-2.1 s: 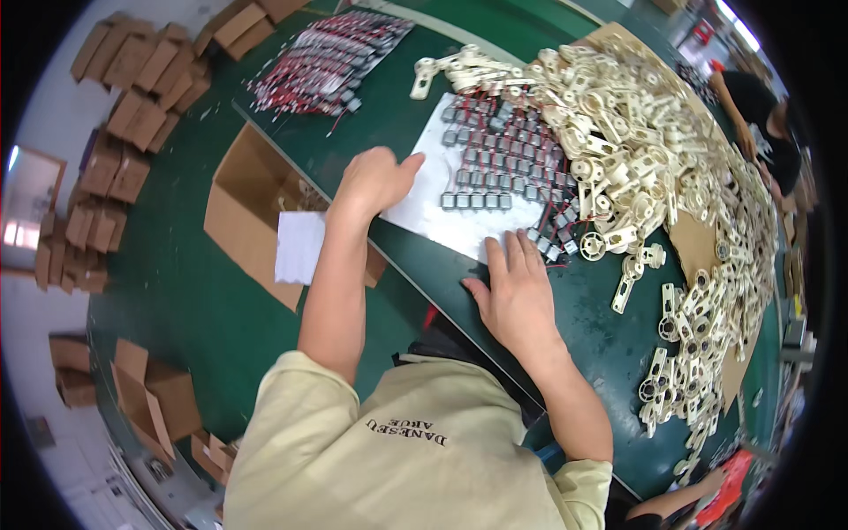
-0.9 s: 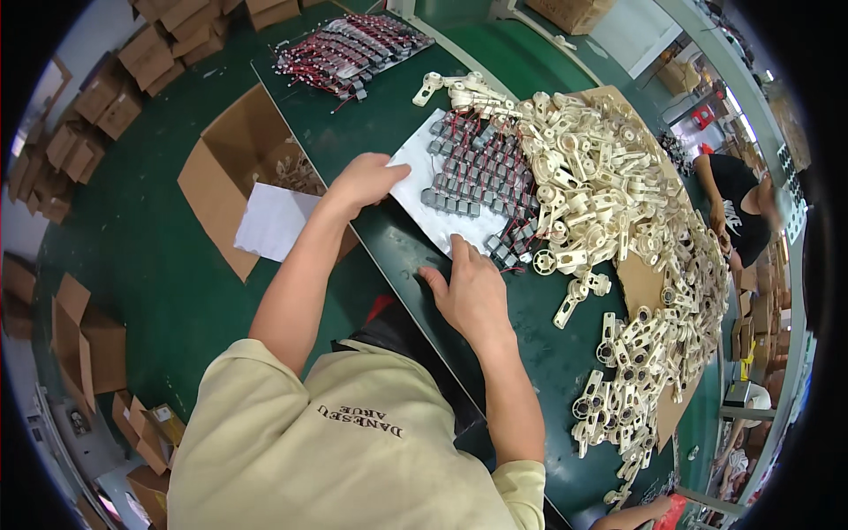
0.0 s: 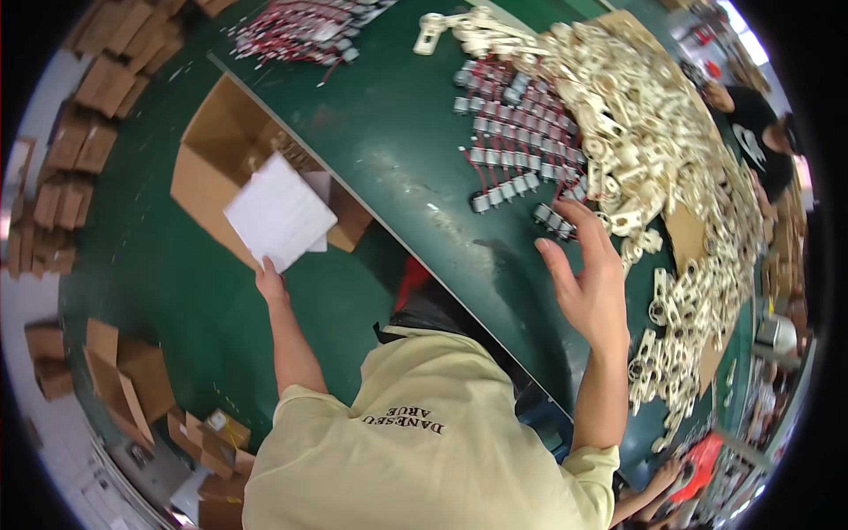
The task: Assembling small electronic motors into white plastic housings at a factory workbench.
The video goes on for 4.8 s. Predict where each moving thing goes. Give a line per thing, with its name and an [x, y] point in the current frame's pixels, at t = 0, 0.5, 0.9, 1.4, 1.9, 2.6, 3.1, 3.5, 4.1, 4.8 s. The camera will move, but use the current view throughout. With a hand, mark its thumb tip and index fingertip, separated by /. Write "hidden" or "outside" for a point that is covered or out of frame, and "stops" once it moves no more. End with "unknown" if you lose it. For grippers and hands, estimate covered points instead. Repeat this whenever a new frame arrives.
white foam sheet: [280, 212] [320, 224] stops
batch of small wired motors: [519, 143] [519, 143] [524, 152] [584, 246] [609, 250] [644, 302] [675, 298] stops
white plastic housing: hidden hidden hidden hidden hidden [626, 175] [625, 169] [598, 139] [625, 217] [628, 232]
small motor with red and black wires: hidden hidden hidden hidden hidden hidden [550, 306] [562, 290] [660, 291] [640, 292]
left hand: [264, 258]/[270, 258] [287, 135]/[281, 123] [555, 147]/[552, 110] [572, 224]/[584, 197] [557, 302]/[581, 242] [561, 230]/[572, 177] [636, 192]/[642, 165] [620, 150]/[604, 133] [638, 227]/[637, 225] [640, 253]/[642, 230]
right hand: [546, 244]/[564, 208] [552, 227]/[572, 200] [574, 175]/[596, 160] [609, 273]/[631, 257] [614, 266]/[641, 256] [549, 337]/[570, 311] [544, 323]/[557, 297] [554, 302]/[568, 278] [653, 285]/[664, 274] [632, 289]/[644, 272]

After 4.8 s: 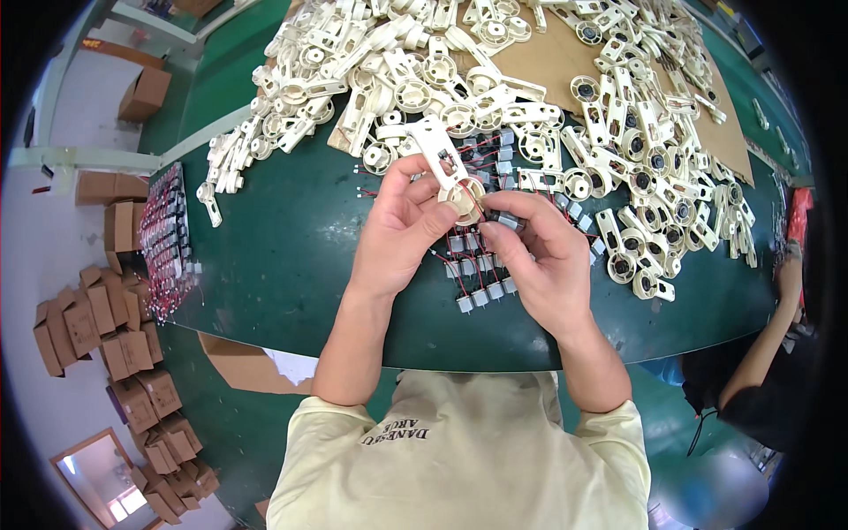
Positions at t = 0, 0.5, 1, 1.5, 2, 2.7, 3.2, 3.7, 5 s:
white plastic housing: [448, 170] [431, 164] [479, 193] [477, 172] [480, 199] [437, 176] [468, 180] [496, 179] [494, 204]
small motor with red and black wires: [507, 223] [499, 217] [503, 217] [494, 209] hidden hidden [474, 213] [494, 216] hidden
left hand: [447, 200]/[444, 162] [439, 190]/[433, 163] [486, 234]/[478, 196] [477, 212]/[483, 177] [476, 225]/[481, 196] [462, 210]/[467, 193] [473, 219]/[472, 188] [485, 225]/[484, 187] [471, 241]/[472, 204]
right hand: [492, 230]/[489, 199] [484, 231]/[490, 198] [496, 232]/[505, 203] [496, 223]/[505, 196] [494, 234]/[499, 206] [486, 224]/[484, 199] [488, 212]/[486, 192] [502, 209]/[499, 193] [486, 230]/[483, 189]

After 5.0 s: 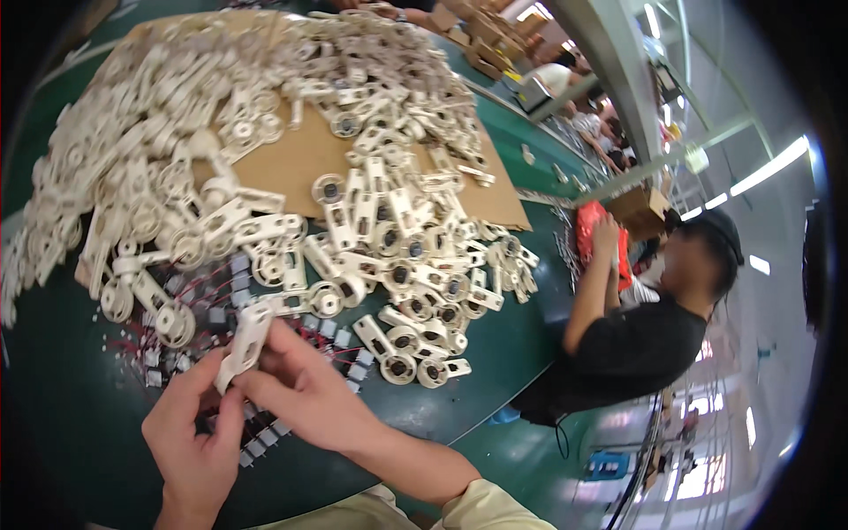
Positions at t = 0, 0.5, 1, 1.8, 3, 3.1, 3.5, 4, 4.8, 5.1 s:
white plastic housing: [245, 344] [254, 334] [245, 318] hidden hidden hidden hidden hidden hidden hidden
white plastic housing: [159, 306] [159, 306] [159, 306] [165, 315] [144, 312] [146, 310] [158, 303] [175, 319] [167, 316] [168, 319]
small motor with red and black wires: hidden hidden hidden hidden [278, 380] [280, 367] [252, 400] [252, 405] [254, 367] [258, 380]
left hand: [229, 395]/[218, 355] [248, 392]/[234, 354] [240, 378]/[231, 332] [148, 325]/[136, 297] [134, 344]/[153, 309] [140, 342]/[156, 306] [140, 345]/[163, 300] [176, 366]/[167, 323] [172, 364]/[160, 322] [169, 360]/[160, 304]
right hand: [240, 381]/[226, 335] [257, 374]/[243, 345] [253, 364]/[246, 329] [325, 304]/[327, 296] [282, 397]/[271, 361] [282, 395]/[274, 350] [254, 419]/[250, 378] [254, 418]/[238, 379] [262, 380]/[255, 349] [266, 403]/[250, 365]

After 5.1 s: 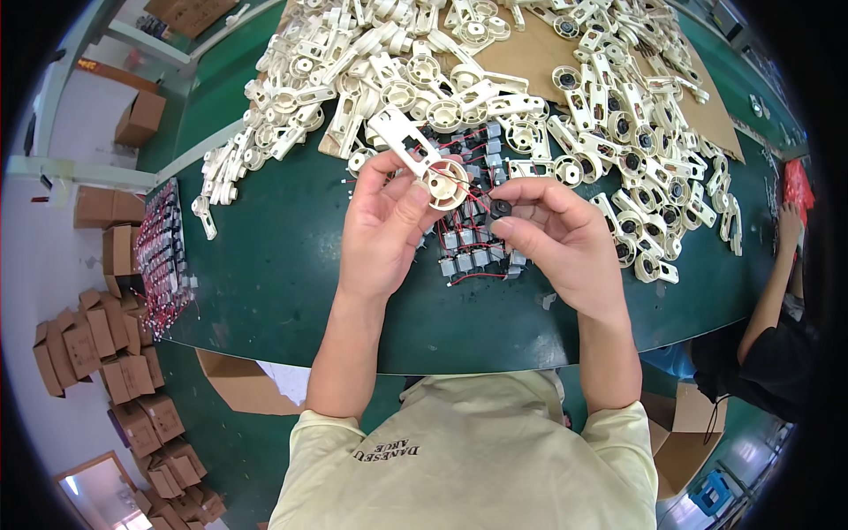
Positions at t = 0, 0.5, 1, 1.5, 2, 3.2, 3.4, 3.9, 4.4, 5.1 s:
white plastic housing: [420, 159] [465, 169] [439, 183] [479, 172] [495, 180] hidden hidden hidden hidden hidden
small motor with red and black wires: [500, 209] [488, 207] [469, 220] [489, 210] hidden hidden hidden hidden hidden hidden
white plastic housing: hidden hidden hidden hidden [374, 155] [352, 164] [349, 155] [428, 161] [449, 168] [429, 156]
small motor with red and black wires: hidden hidden hidden hidden hidden [515, 231] [510, 238] [492, 219] stops
left hand: [419, 185]/[414, 147] [468, 222]/[466, 186] [463, 214]/[464, 186] [480, 221]/[475, 178] [486, 225]/[485, 191] [359, 166]/[342, 156] [316, 163]/[337, 139] [407, 183]/[428, 153] [423, 198]/[439, 160] [430, 196]/[425, 152]
right hand: [502, 230]/[494, 197] [489, 220]/[501, 196] [490, 219]/[485, 192] [496, 204]/[496, 179] [498, 203]/[499, 183] [518, 236]/[521, 221] [506, 246]/[505, 229] [496, 213]/[498, 211] [488, 224]/[489, 217] [494, 223]/[481, 204]

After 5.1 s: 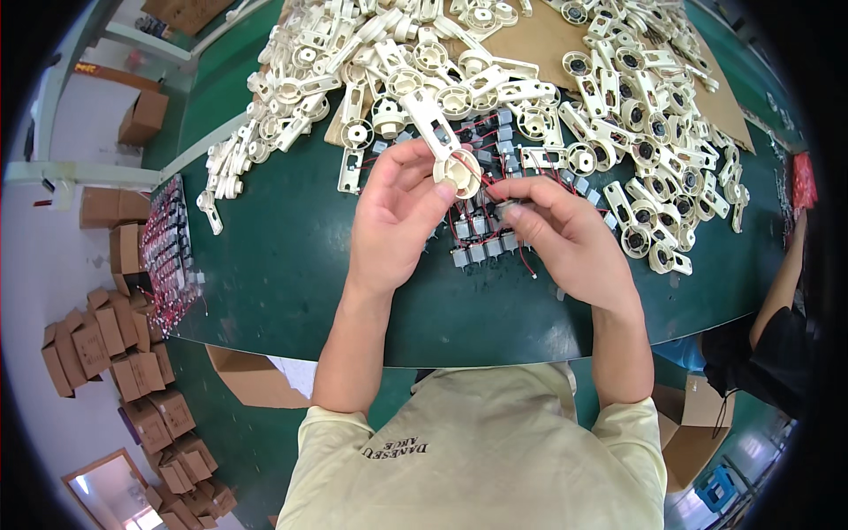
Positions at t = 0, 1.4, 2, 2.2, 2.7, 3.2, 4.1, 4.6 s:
white plastic housing: [443, 146] [449, 166] [483, 158] [499, 169] [518, 175] [502, 173] hidden hidden
small motor with red and black wires: [507, 209] [472, 192] [493, 194] [501, 204] [499, 206] [497, 209] hidden hidden
white plastic housing: [355, 118] [355, 118] [355, 118] [355, 118] [355, 118] [355, 118] [342, 124] [410, 144]
left hand: [444, 187]/[438, 142] [480, 203]/[477, 164] [486, 211]/[481, 169] [494, 216]/[487, 178] [499, 223]/[498, 187] [497, 224]/[485, 185] [354, 144]/[316, 129] [376, 158]/[383, 133]
right hand: [510, 215]/[496, 195] [509, 207]/[503, 174] [514, 194]/[510, 169] [510, 195]/[508, 175] [520, 200]/[508, 182] [499, 210]/[502, 185] [525, 216]/[514, 200] [510, 218]/[508, 200]

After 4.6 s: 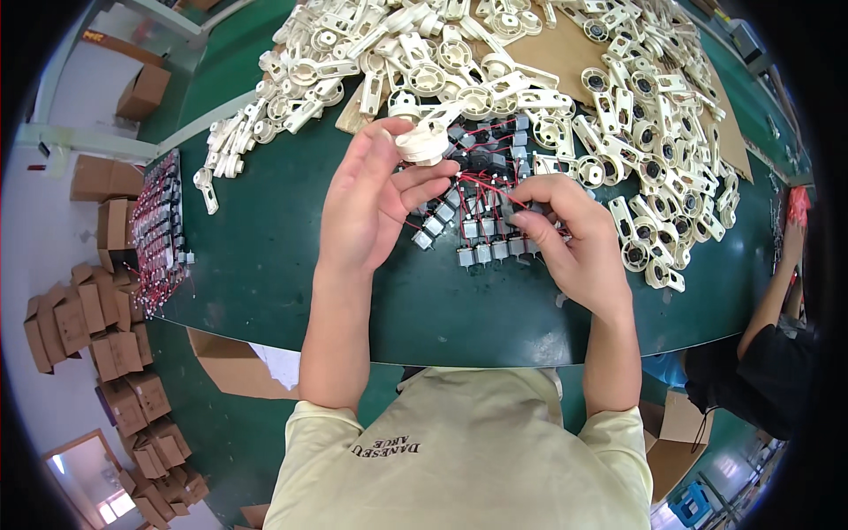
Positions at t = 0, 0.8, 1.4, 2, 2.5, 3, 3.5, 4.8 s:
white plastic housing: [429, 135] [472, 131] [467, 157] [484, 157] [499, 165] [468, 157] [509, 161] [518, 165]
small motor with red and black wires: [514, 212] [514, 211] [512, 214] [521, 220] [525, 199] [480, 187] [508, 196] [516, 202]
left hand: [395, 145]/[401, 121] [463, 170]/[454, 137] [477, 180]/[478, 144] [489, 202]/[469, 141] [503, 226]/[499, 179] [491, 200]/[490, 161] [502, 210]/[504, 170] [505, 215]/[502, 183]
right hand: [521, 219]/[520, 201] [508, 212]/[513, 197] [506, 222]/[509, 199] [518, 220]/[517, 193] [518, 213]/[523, 183] [528, 207]/[527, 177] [531, 197]/[530, 171] [523, 206]/[519, 172]

